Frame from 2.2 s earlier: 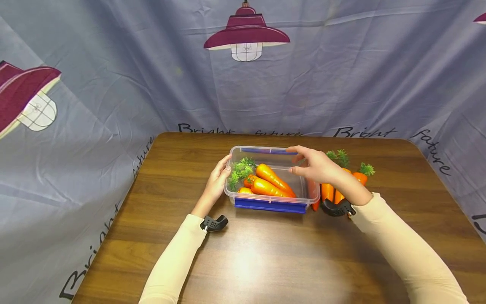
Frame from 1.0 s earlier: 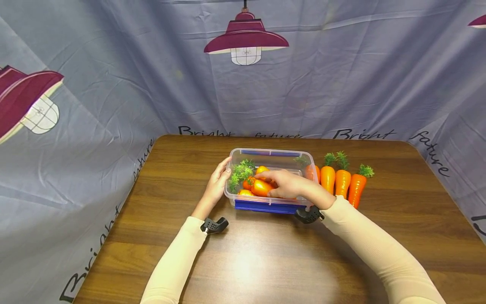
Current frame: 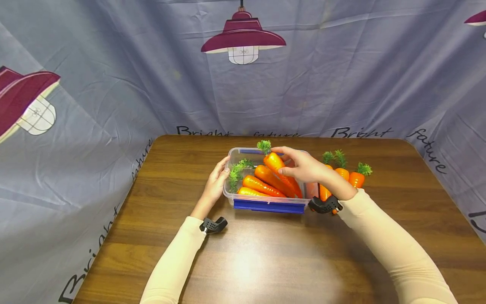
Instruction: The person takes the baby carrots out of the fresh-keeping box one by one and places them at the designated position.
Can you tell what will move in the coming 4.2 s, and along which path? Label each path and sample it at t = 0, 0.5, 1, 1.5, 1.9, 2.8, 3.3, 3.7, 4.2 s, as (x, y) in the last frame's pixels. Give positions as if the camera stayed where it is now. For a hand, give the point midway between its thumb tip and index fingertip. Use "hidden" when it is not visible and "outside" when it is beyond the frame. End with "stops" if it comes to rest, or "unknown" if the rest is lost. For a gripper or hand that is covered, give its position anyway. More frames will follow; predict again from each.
orange toy carrot: (282, 172) (321, 157) (363, 170) (376, 182) (373, 192) stops
right hand: (280, 160) (326, 139) (369, 153) (382, 167) (384, 177) (384, 181) (379, 161) (336, 147) (289, 153)

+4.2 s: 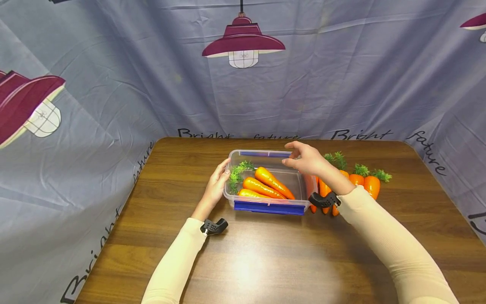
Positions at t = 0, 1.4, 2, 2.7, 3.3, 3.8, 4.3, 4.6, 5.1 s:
orange toy carrot: (273, 182) (272, 181) (273, 179) (279, 171) (260, 175) (268, 178) (278, 172) (299, 162) (349, 171)
right hand: (289, 155) (273, 177) (276, 173) (284, 160) (280, 168) (269, 169) (280, 160) (304, 147) (357, 156)

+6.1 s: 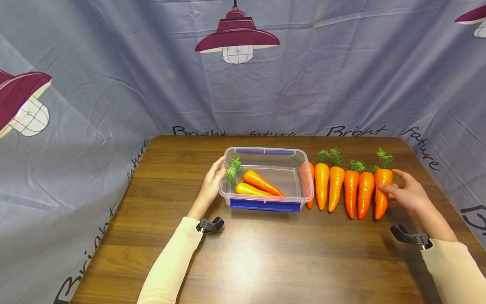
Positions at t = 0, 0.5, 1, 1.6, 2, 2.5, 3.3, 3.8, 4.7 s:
orange toy carrot: (251, 190) (251, 190) (251, 190) (251, 190) (251, 190) (251, 190) (247, 189) (247, 190) (264, 175)
right hand: (395, 178) (394, 184) (395, 185) (382, 155) (316, 145) (265, 165) (251, 188) (251, 189) (265, 165)

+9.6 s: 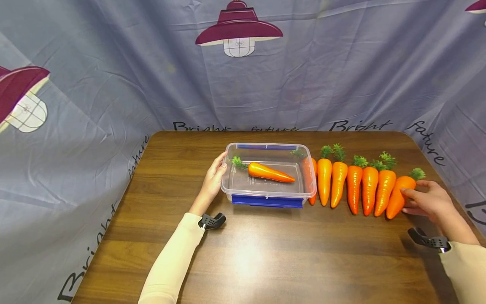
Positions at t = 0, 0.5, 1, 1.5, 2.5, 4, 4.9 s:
orange toy carrot: (269, 173) (269, 173) (269, 173) (269, 173) (267, 173) (261, 180) hidden

